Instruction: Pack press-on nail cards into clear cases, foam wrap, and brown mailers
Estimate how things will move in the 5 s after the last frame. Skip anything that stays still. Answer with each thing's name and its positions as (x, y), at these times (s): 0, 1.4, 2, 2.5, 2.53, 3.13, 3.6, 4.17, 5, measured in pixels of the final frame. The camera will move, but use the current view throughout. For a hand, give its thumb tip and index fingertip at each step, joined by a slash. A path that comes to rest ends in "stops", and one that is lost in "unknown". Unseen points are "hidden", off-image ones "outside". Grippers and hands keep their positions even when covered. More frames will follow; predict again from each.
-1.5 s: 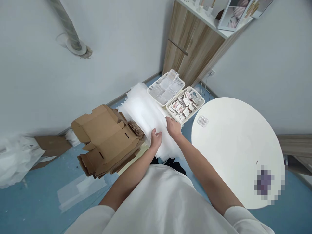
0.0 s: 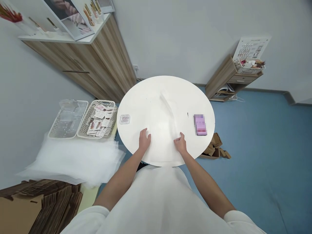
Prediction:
clear plastic case with press-on nails: (125, 119) (125, 119) (134, 123) (166, 143) (166, 143) (164, 144) (164, 144) (164, 144) hidden
left hand: (151, 136)/(149, 129) (124, 126)/(119, 122) (130, 130)/(129, 125) (160, 151)/(162, 143) (160, 152)/(162, 144) (160, 160)/(160, 153) (151, 154)/(155, 154) (152, 145)/(152, 145) (158, 155)/(160, 149)
right hand: (176, 141)/(181, 133) (138, 129)/(138, 124) (138, 132)/(137, 125) (171, 152)/(168, 145) (172, 152)/(169, 146) (167, 159)/(167, 157) (166, 161)/(167, 153) (172, 149)/(172, 150) (163, 156)/(163, 150)

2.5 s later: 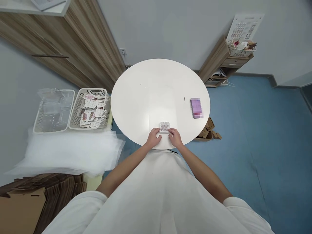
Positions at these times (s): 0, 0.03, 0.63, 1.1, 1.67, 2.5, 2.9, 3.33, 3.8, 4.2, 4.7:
left hand: (160, 136)/(161, 128) (160, 136)/(161, 129) (160, 144)/(160, 137) (151, 139)/(155, 139) (151, 131)/(151, 131) (158, 139)/(159, 133) (158, 135)/(157, 133) (155, 130)/(156, 126) (154, 132)/(156, 125) (155, 139)/(158, 132) (152, 129)/(152, 128)
right hand: (170, 135)/(167, 130) (171, 136)/(167, 130) (167, 142)/(166, 140) (166, 144)/(166, 137) (171, 133)/(171, 134) (162, 140)/(162, 135) (162, 134)/(163, 133) (166, 128)/(165, 127) (167, 132)/(168, 126) (162, 140)/(162, 134) (164, 128)/(165, 127)

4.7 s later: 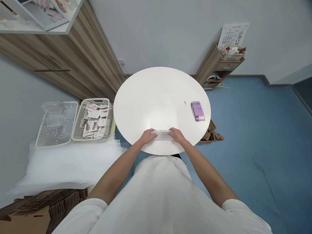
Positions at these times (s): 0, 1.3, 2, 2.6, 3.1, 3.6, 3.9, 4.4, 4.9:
white foam wrap sheet: (163, 126) (164, 130) (162, 127) (166, 127) (165, 127) (163, 128) (163, 128) (159, 131) (161, 129)
left hand: (157, 135)/(156, 134) (160, 144)/(161, 137) (154, 131)/(153, 131) (159, 134)/(158, 127) (164, 143)/(166, 133) (166, 145)/(167, 133) (164, 146)/(166, 138) (155, 138)/(146, 136) (159, 138)/(158, 138)
right hand: (169, 133)/(169, 132) (169, 144)/(167, 139) (169, 128)/(168, 126) (175, 132)/(180, 126) (175, 131)/(175, 131) (168, 131)/(166, 130) (168, 135)/(168, 129) (164, 139)/(163, 132) (163, 140)/(162, 132)

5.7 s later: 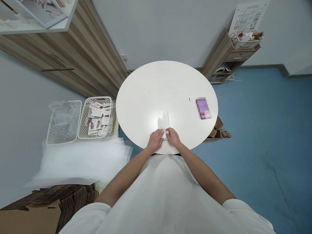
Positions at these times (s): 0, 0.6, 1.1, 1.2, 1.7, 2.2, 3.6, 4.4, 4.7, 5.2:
white foam wrap sheet: (164, 127) (164, 129) (165, 131) (164, 131) (164, 129) (164, 129) (124, 114) stops
left hand: (162, 139)/(164, 134) (162, 144)/(165, 133) (162, 137)/(162, 135) (162, 135)/(160, 131) (160, 133)/(160, 128) (158, 133)/(155, 130) (122, 122)/(119, 117) (127, 128)/(117, 123) (134, 141)/(123, 137) (108, 187)/(103, 180)
right hand: (168, 135)/(166, 130) (167, 143)/(163, 132) (167, 134)/(168, 137) (167, 130)/(168, 132) (169, 135)/(166, 130) (170, 135)/(171, 127) (128, 120)/(128, 113) (137, 125)/(140, 117) (143, 135)/(144, 130) (115, 164)/(113, 160)

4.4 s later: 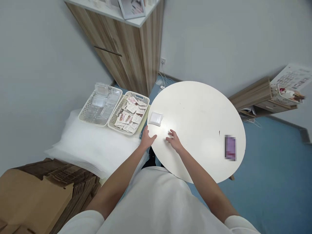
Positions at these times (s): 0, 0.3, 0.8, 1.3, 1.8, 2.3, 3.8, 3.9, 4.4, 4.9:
brown cardboard mailer: (34, 203) (34, 203) (34, 203) (39, 200) (33, 199) (32, 199) (173, 146) (181, 148) (190, 146) (191, 145)
left hand: (155, 135)/(147, 125) (159, 152)/(148, 142) (125, 192)/(121, 180) (58, 224)/(52, 220) (50, 226)/(57, 219) outside/(41, 229) (154, 164)/(153, 158) (162, 161)/(161, 155) (174, 153)/(176, 148) (179, 161)/(180, 150)
right hand: (167, 138)/(170, 130) (171, 151)/(170, 144) (138, 170)/(135, 163) (67, 193)/(56, 187) (60, 181)/(64, 178) (67, 218)/(72, 206) (201, 165)/(197, 154) (208, 163)/(203, 154) (211, 165)/(209, 156) (208, 159)/(215, 153)

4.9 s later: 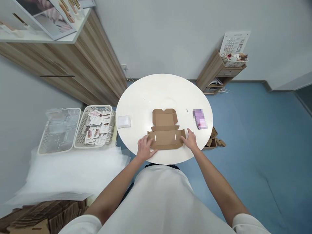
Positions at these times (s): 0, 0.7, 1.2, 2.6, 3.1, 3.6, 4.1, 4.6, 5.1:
brown cardboard mailer: (165, 131) (166, 129) (166, 128) (163, 132) (160, 135) (158, 136) (160, 135) (160, 136) (165, 137)
left hand: (156, 149)/(154, 140) (155, 147)/(159, 148) (161, 145)/(161, 130) (156, 143)/(151, 137) (148, 144)/(148, 141) (152, 157)/(150, 135) (152, 155)/(151, 135) (155, 155)/(153, 135) (161, 157)/(159, 137)
right hand: (183, 137)/(188, 129) (176, 122)/(176, 120) (177, 125)/(174, 123) (169, 148)/(167, 132) (168, 152)/(164, 135) (167, 153)/(164, 135) (176, 147)/(182, 139) (170, 146)/(171, 140) (177, 145)/(176, 145)

